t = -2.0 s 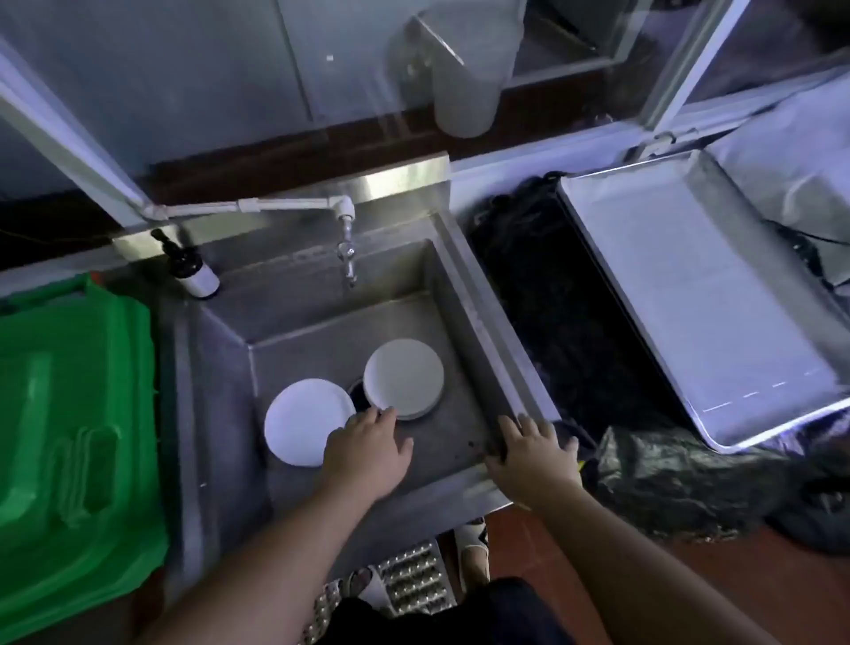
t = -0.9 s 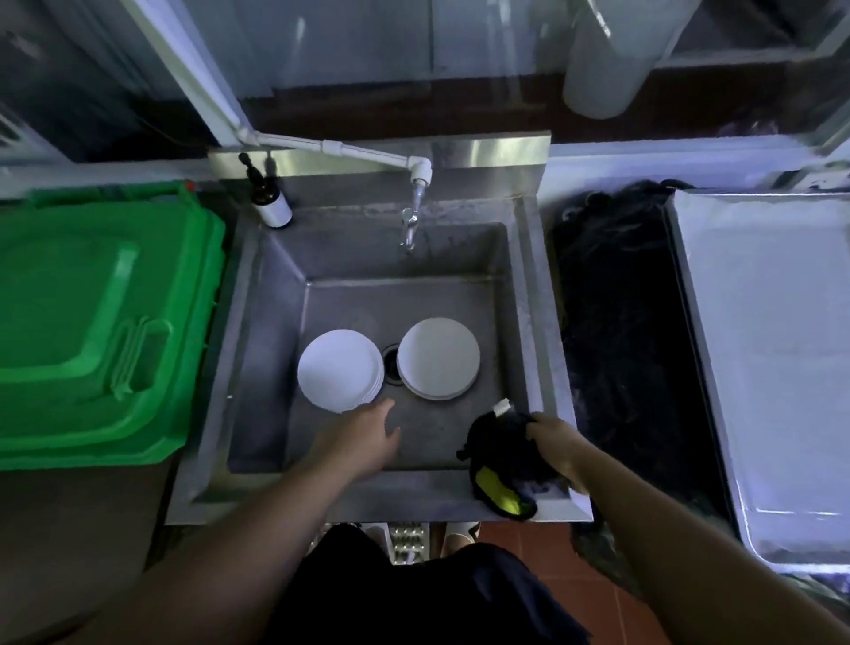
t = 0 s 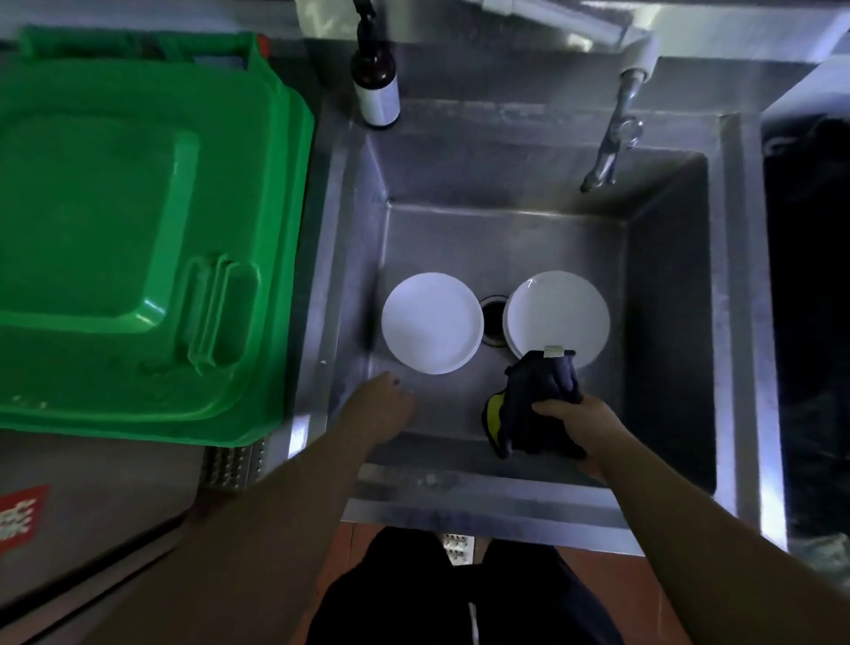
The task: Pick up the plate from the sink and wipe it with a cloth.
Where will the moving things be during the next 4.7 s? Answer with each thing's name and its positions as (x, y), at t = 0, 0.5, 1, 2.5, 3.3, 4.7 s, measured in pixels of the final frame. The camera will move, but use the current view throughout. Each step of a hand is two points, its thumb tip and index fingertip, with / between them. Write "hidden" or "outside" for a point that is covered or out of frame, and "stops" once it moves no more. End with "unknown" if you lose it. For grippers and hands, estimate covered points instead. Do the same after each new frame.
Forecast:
white round plate: (432, 322) (432, 322) (433, 320) (412, 360) (589, 312) (688, 99)
dark gray and yellow cloth: (534, 403) (514, 379) (514, 373) (537, 358) (802, 281) outside
right hand: (530, 407)/(538, 400) (516, 381)/(521, 373) (519, 376)/(522, 366) (555, 352)/(558, 342) (648, 341)/(629, 211) (673, 240)/(644, 145)

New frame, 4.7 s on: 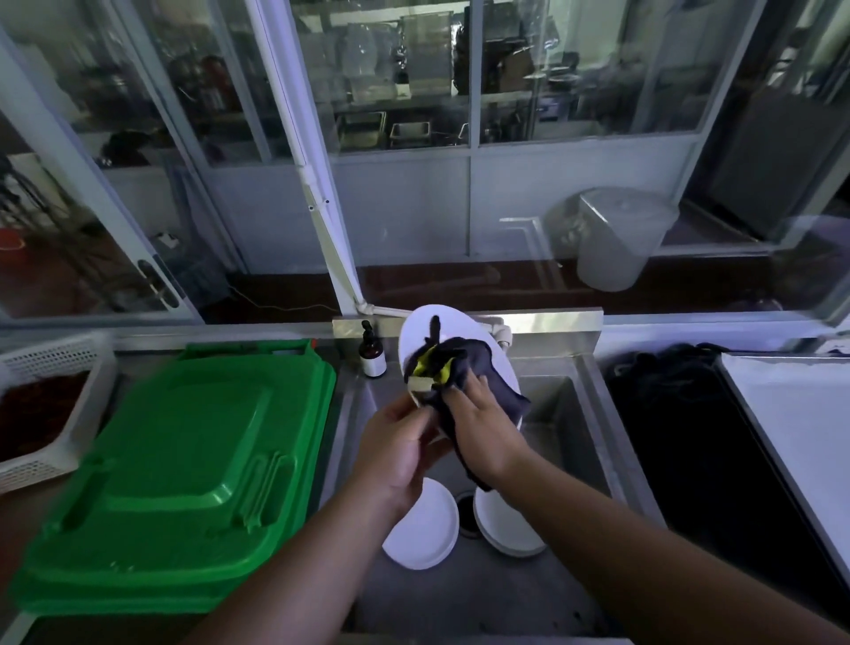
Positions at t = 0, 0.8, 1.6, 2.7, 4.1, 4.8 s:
white round plate: (454, 359) (455, 370) (463, 373) (474, 398) (463, 368) (462, 380)
dark gray and yellow cloth: (465, 386) (479, 325) (514, 394) (531, 400) (511, 397) (522, 380)
left hand: (438, 415)/(450, 398) (428, 410)/(443, 389) (439, 417)/(443, 391) (429, 386)/(437, 384) (434, 389)/(449, 378) (414, 359)/(428, 370)
right hand: (452, 394)/(449, 371) (473, 313)/(475, 296) (506, 375)/(498, 380) (517, 384)/(510, 385) (501, 371)/(491, 383) (505, 363)/(501, 364)

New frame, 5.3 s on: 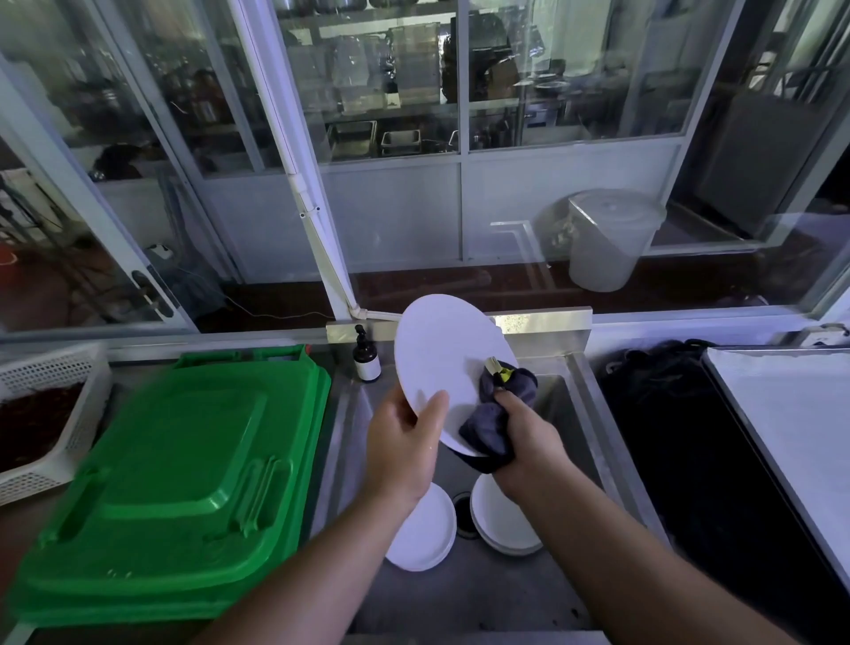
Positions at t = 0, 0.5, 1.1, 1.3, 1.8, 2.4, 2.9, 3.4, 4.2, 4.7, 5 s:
white round plate: (456, 374) (453, 391) (447, 403) (419, 376) (441, 373) (463, 380) (465, 353) (465, 374) (461, 372) (460, 351) (456, 362)
dark gray and yellow cloth: (497, 414) (507, 411) (527, 412) (545, 391) (515, 360) (534, 389) (535, 369) (537, 380) (532, 379) (516, 378) (524, 375)
left hand: (443, 394)/(441, 384) (424, 440)/(452, 428) (417, 419)/(414, 420) (399, 376)/(399, 366) (401, 353)/(411, 344) (431, 373)/(432, 361) (431, 365)/(436, 347) (424, 363)/(430, 353) (427, 358)/(426, 353) (438, 361)/(443, 350) (418, 352)/(423, 350)
right hand: (486, 391)/(483, 401) (487, 391)/(490, 405) (537, 386)/(523, 387) (563, 364)/(543, 357) (507, 325)/(500, 332) (530, 363)/(523, 367) (530, 344)/(533, 355) (528, 348)/(524, 352) (529, 353)/(528, 356) (515, 348)/(497, 350) (523, 353)/(526, 351)

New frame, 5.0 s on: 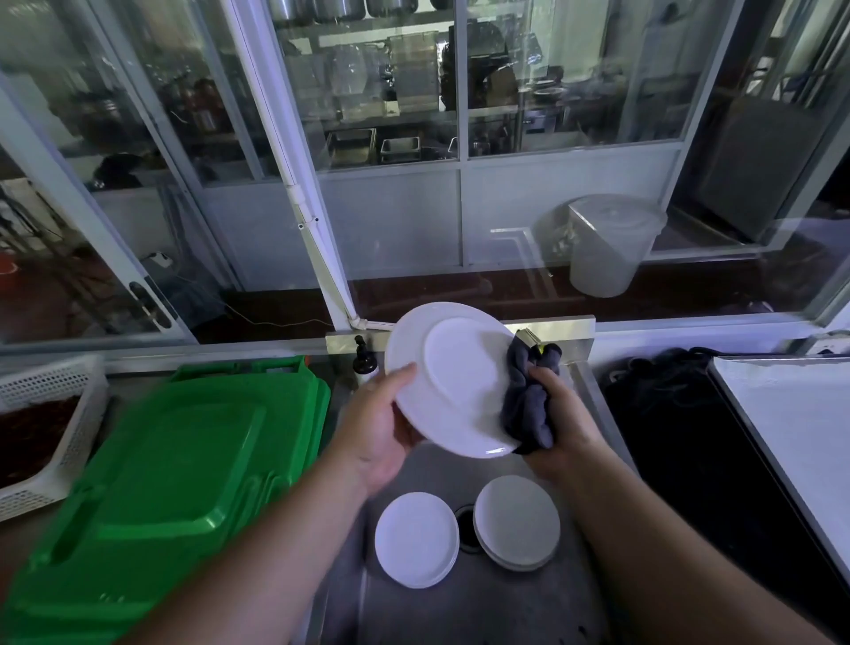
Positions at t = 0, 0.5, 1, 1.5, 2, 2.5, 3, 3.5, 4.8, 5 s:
white round plate: (458, 379) (450, 365) (456, 399) (454, 368) (447, 364) (455, 386) (473, 373) (483, 382) (539, 422) (549, 428)
dark gray and yellow cloth: (529, 392) (507, 392) (529, 387) (509, 397) (506, 388) (475, 366) (511, 349) (539, 386) (637, 446) (655, 461)
left hand: (419, 370)/(424, 366) (432, 374)/(430, 362) (405, 361)/(418, 354) (442, 382)/(439, 363) (436, 379)/(436, 352) (454, 387)/(468, 367) (480, 395)/(481, 396) (461, 435)/(492, 415) (456, 430)/(464, 419) (466, 415)/(475, 406)
right hand: (527, 368)/(531, 368) (507, 362)/(493, 364) (520, 360)/(521, 370) (502, 363)/(489, 369) (503, 364)/(504, 364) (455, 352)/(452, 326) (518, 319)/(490, 342) (530, 316)/(513, 345) (616, 393)/(587, 398) (631, 422)/(610, 426)

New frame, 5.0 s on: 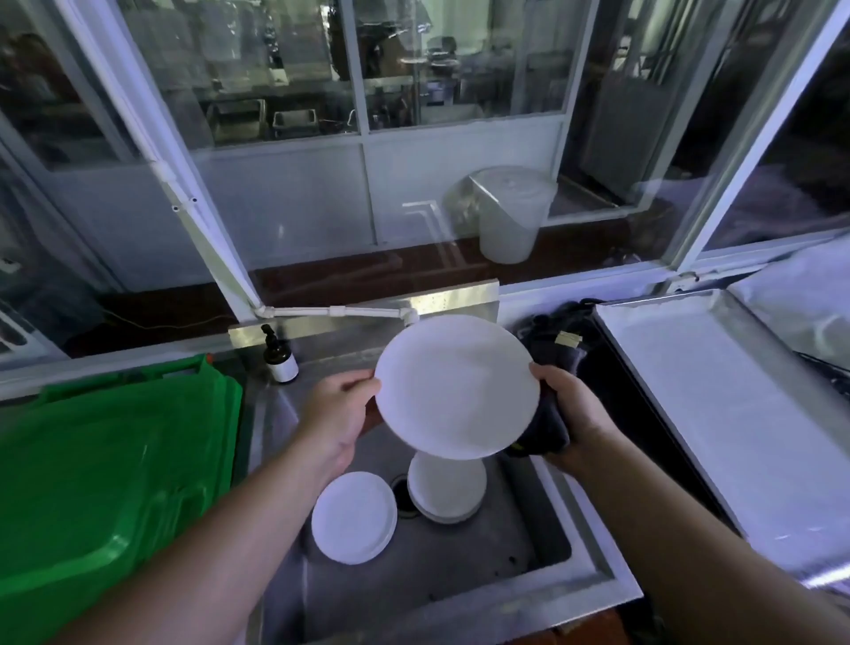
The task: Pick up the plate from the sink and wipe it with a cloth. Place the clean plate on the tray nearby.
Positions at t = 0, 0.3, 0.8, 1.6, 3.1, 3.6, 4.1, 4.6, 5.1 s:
white round plate: (457, 386) (490, 429) (738, 591) outside outside (741, 386) (698, 376) (692, 371) (692, 371)
dark gray and yellow cloth: (547, 399) (595, 470) outside outside outside (806, 369) (752, 356) (767, 351) (816, 373)
left hand: (378, 386)/(386, 376) (411, 401)/(420, 399) (644, 509)/(653, 506) outside (844, 444)/(836, 433) (712, 389)/(712, 377) (669, 379)/(667, 375) (670, 370)/(660, 366) (741, 398)/(744, 407)
right hand: (526, 369)/(510, 375) (564, 444)/(561, 450) outside outside outside (795, 369)/(802, 368) (751, 355)/(748, 352) (764, 351)/(771, 351) (813, 375)/(817, 380)

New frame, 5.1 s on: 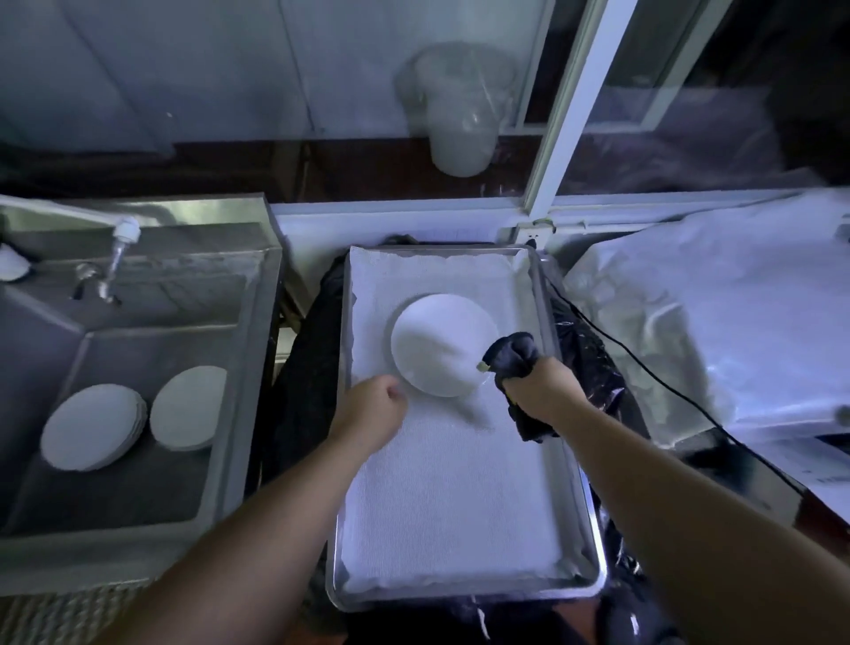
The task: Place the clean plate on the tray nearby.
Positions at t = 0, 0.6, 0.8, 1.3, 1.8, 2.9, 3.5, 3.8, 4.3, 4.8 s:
white round plate: (90, 426) (90, 426) (90, 426) (90, 426) (90, 426) (90, 426) (90, 426) (90, 426) (109, 427) (97, 434)
dark gray and yellow cloth: (519, 376) (444, 540) (357, 625) outside outside outside (54, 452) (109, 459) (128, 459) (116, 458)
left hand: (397, 393)/(400, 403) (354, 594)/(347, 590) outside outside outside outside outside (25, 460)/(28, 470) (70, 460)/(65, 469) (48, 466)/(53, 467)
right hand: (510, 379)/(520, 384) (493, 542)/(461, 535) (414, 606)/(388, 616) outside outside (1, 459)/(12, 450) (50, 459)/(67, 453) (99, 470)/(116, 465) (125, 467)/(127, 467) (115, 470)/(113, 470)

